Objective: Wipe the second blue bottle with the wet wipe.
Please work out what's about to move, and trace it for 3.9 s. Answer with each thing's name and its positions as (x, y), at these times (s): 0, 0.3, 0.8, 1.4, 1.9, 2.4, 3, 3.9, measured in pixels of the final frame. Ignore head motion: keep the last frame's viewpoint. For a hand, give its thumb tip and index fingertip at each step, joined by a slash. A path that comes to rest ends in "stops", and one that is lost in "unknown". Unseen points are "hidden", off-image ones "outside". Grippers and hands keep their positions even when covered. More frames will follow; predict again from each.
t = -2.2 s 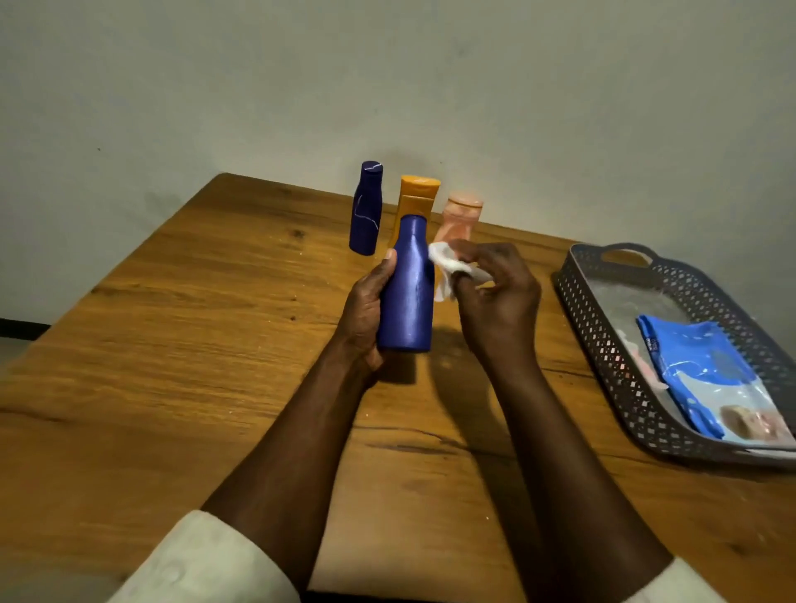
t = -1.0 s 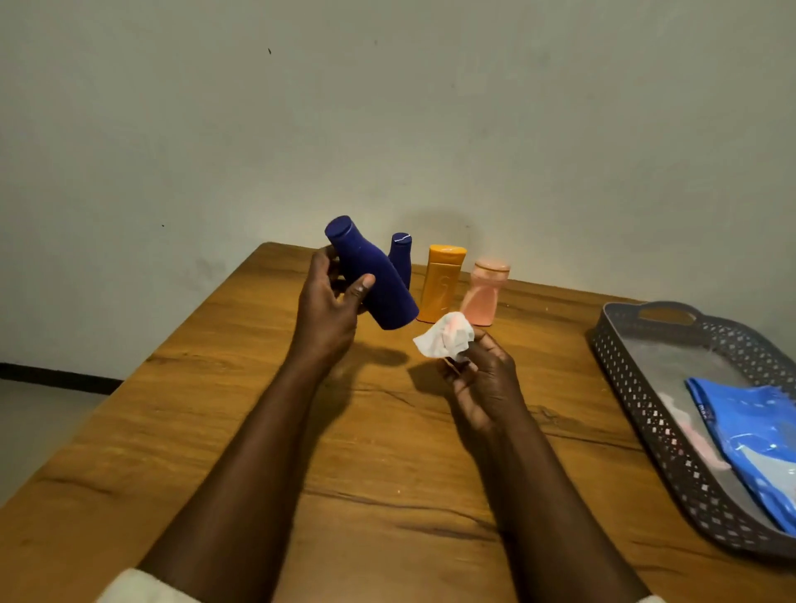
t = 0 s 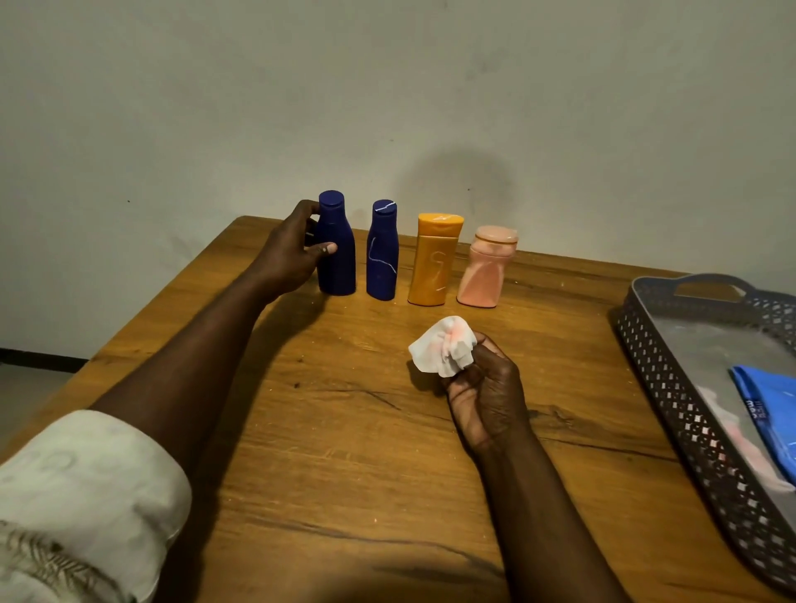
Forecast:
small dark blue bottle: (382, 252) (382, 252) (382, 252) (392, 256) (413, 327) (449, 415) (438, 397) (446, 384)
white wet wipe: (444, 347) (443, 346) (443, 346) (444, 345) (472, 342) (502, 345) (454, 351) (419, 457)
left hand: (330, 247)/(327, 209) (332, 252)/(328, 208) (364, 229)/(335, 146) (403, 235)/(386, 209) (436, 229)/(417, 229) (428, 338)/(469, 373) (437, 338)/(463, 354) (437, 333)/(466, 354)
right hand: (456, 341)/(448, 324) (456, 343)/(448, 323) (457, 342)/(448, 324) (457, 343)/(447, 322) (485, 342)/(484, 321) (511, 347)/(516, 327) (462, 348)/(456, 328) (423, 470)/(406, 443)

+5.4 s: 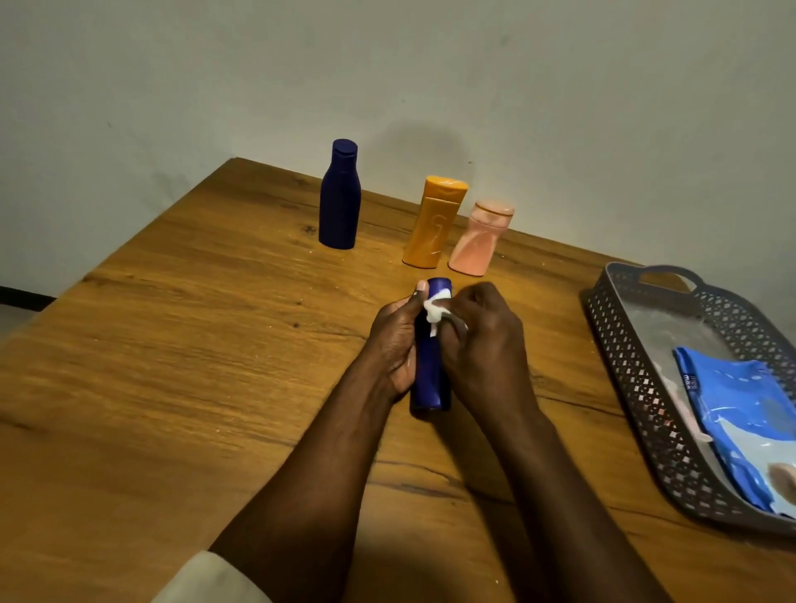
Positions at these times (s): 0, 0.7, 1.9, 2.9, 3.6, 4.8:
small dark blue bottle: (430, 349) (447, 328) (439, 339) (441, 334) (433, 347) (427, 333)
white wet wipe: (438, 311) (428, 398) (432, 397) (452, 389) (437, 336) (451, 372)
left hand: (431, 287)/(453, 302) (449, 280)/(461, 299) (435, 285)/(463, 309) (425, 272)/(454, 302) (447, 284)/(468, 306) (409, 294)/(443, 310)
right hand: (444, 318)/(433, 308) (422, 424)/(420, 385) (439, 417)/(431, 388) (438, 422)/(443, 378) (450, 346)/(437, 329) (440, 392)/(455, 359)

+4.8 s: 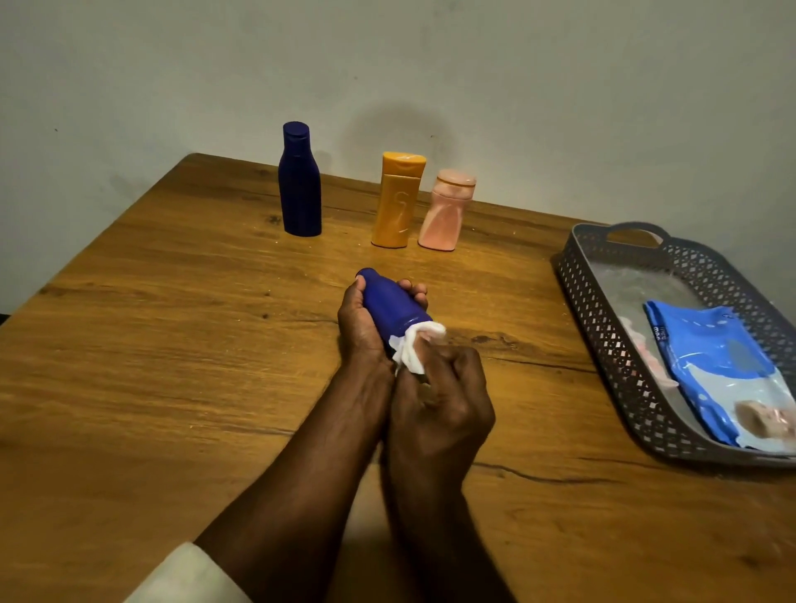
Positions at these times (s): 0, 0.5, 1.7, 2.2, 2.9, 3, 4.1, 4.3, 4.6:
small dark blue bottle: (394, 310) (397, 310) (424, 310) (433, 305) (463, 300) (457, 305) (453, 294) (444, 305) (446, 327)
white wet wipe: (417, 344) (450, 338) (423, 341) (526, 344) (517, 277) (486, 277) (490, 316) (523, 318) (468, 294)
left hand: (373, 273)/(408, 285) (373, 274)/(410, 284) (410, 263)/(444, 275) (469, 291)/(448, 250) (494, 314)/(492, 266) (486, 316)/(489, 271) (480, 307)/(473, 250) (487, 303)/(452, 259) (477, 317)/(467, 271)
right hand: (408, 365)/(419, 332) (446, 356)/(458, 323) (420, 368)/(420, 332) (521, 339)/(538, 307) (532, 286)/(529, 258) (499, 290)/(491, 260) (504, 333)/(497, 299) (534, 334)/(539, 296) (468, 301)/(460, 285)

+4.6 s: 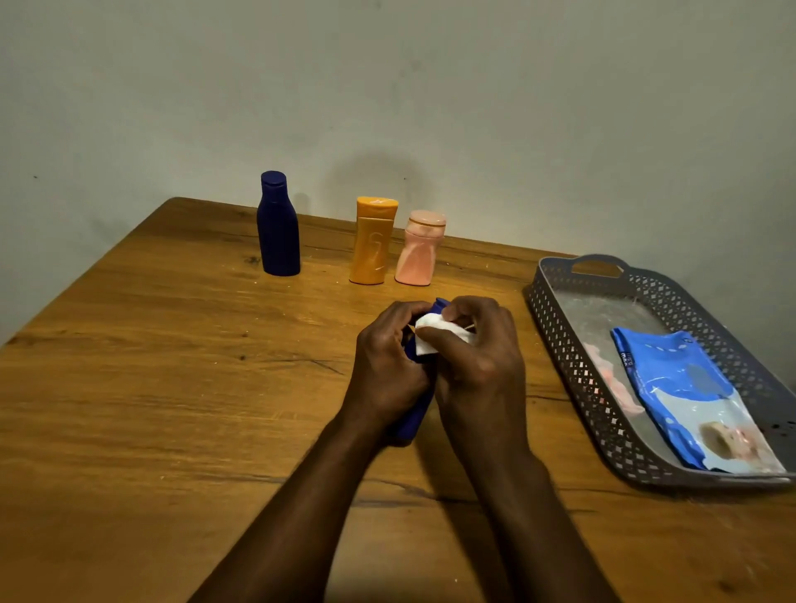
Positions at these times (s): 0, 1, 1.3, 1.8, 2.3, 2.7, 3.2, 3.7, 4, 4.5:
small dark blue bottle: (420, 363) (420, 350) (422, 357) (413, 354) (418, 354) (421, 350) (418, 358) (413, 355) (375, 330) (394, 336)
white wet wipe: (438, 332) (444, 328) (460, 317) (440, 324) (464, 321) (446, 323) (458, 318) (443, 322) (391, 349) (432, 314)
left hand: (449, 352)/(438, 309) (453, 365)/(431, 312) (442, 341)/(438, 306) (444, 357)/(426, 301) (435, 340)/(427, 300) (438, 356)/(431, 310) (438, 340)/(430, 306) (432, 332)/(434, 305) (375, 294)/(387, 309) (401, 303)/(398, 285)
right hand: (438, 339)/(430, 323) (449, 343)/(443, 312) (459, 333)/(460, 304) (440, 340)/(436, 308) (464, 331)/(465, 306) (455, 342)/(456, 309) (457, 334)/(461, 306) (442, 334)/(442, 308) (392, 357)/(387, 333) (433, 323)/(428, 301)

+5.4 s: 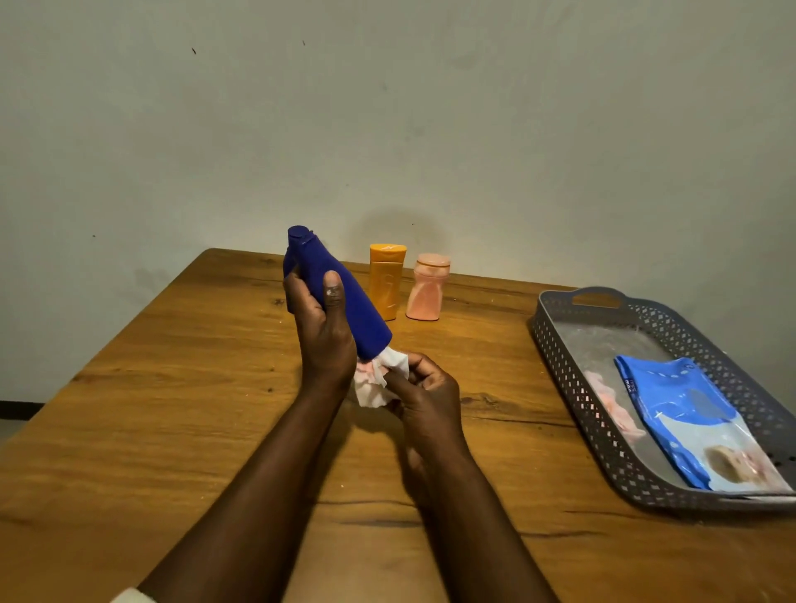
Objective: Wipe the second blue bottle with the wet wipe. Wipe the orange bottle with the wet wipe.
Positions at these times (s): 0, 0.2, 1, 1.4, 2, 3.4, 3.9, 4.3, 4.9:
small dark blue bottle: (342, 295) (340, 276) (346, 265) (352, 274) (352, 275) (341, 288) stops
orange bottle: (384, 282) (384, 282) (384, 282) (384, 282) (384, 282) (387, 282) (401, 254) (401, 278) (421, 427)
white wet wipe: (378, 377) (387, 360) (403, 362) (404, 363) (404, 363) (403, 364) (404, 365) (433, 373) (491, 402)
left hand: (331, 277)/(322, 261) (342, 259)/(328, 238) (330, 263)/(345, 228) (340, 269)/(350, 239) (340, 268)/(350, 242) (384, 264)/(373, 238) (409, 228)/(394, 209) (389, 211)/(376, 217) (402, 355)/(452, 389)
right hand: (378, 371)/(380, 353) (386, 356)/(387, 339) (401, 359)/(402, 346) (403, 359)/(403, 346) (402, 359)/(403, 345) (400, 358)/(402, 346) (403, 362)/(404, 348) (433, 371)/(433, 356) (491, 398)/(496, 381)

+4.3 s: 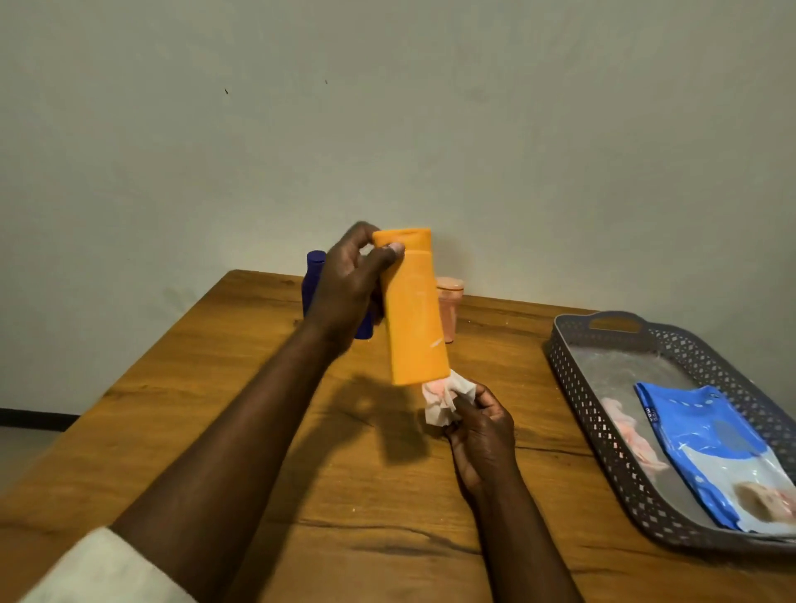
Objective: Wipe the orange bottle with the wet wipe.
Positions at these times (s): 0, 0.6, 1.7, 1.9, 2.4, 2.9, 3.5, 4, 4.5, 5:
orange bottle: (413, 307) (433, 451) (437, 435) (441, 444) (435, 440) (427, 437) (436, 438) (423, 442) (413, 423) (419, 431)
white wet wipe: (446, 398) (504, 429) (413, 495) (447, 387) (435, 481) (437, 490) (441, 486) (429, 385) (403, 489) (416, 375)
left hand: (403, 242)/(391, 247) (415, 379)/(465, 415) (414, 374)/(452, 376) (417, 376)/(453, 382) (409, 375)/(450, 375) (397, 374)/(441, 375) (429, 375)/(446, 372) (423, 377)/(442, 391) (417, 370)/(415, 375) (413, 380)/(426, 381)
right hand: (446, 396)/(446, 380) (505, 425)/(509, 407) (430, 521)/(415, 492) (460, 402)/(446, 376) (443, 517)/(430, 472) (439, 517)/(427, 478) (465, 510)/(437, 474) (440, 383)/(424, 371) (413, 515)/(398, 473) (421, 378)/(419, 361)

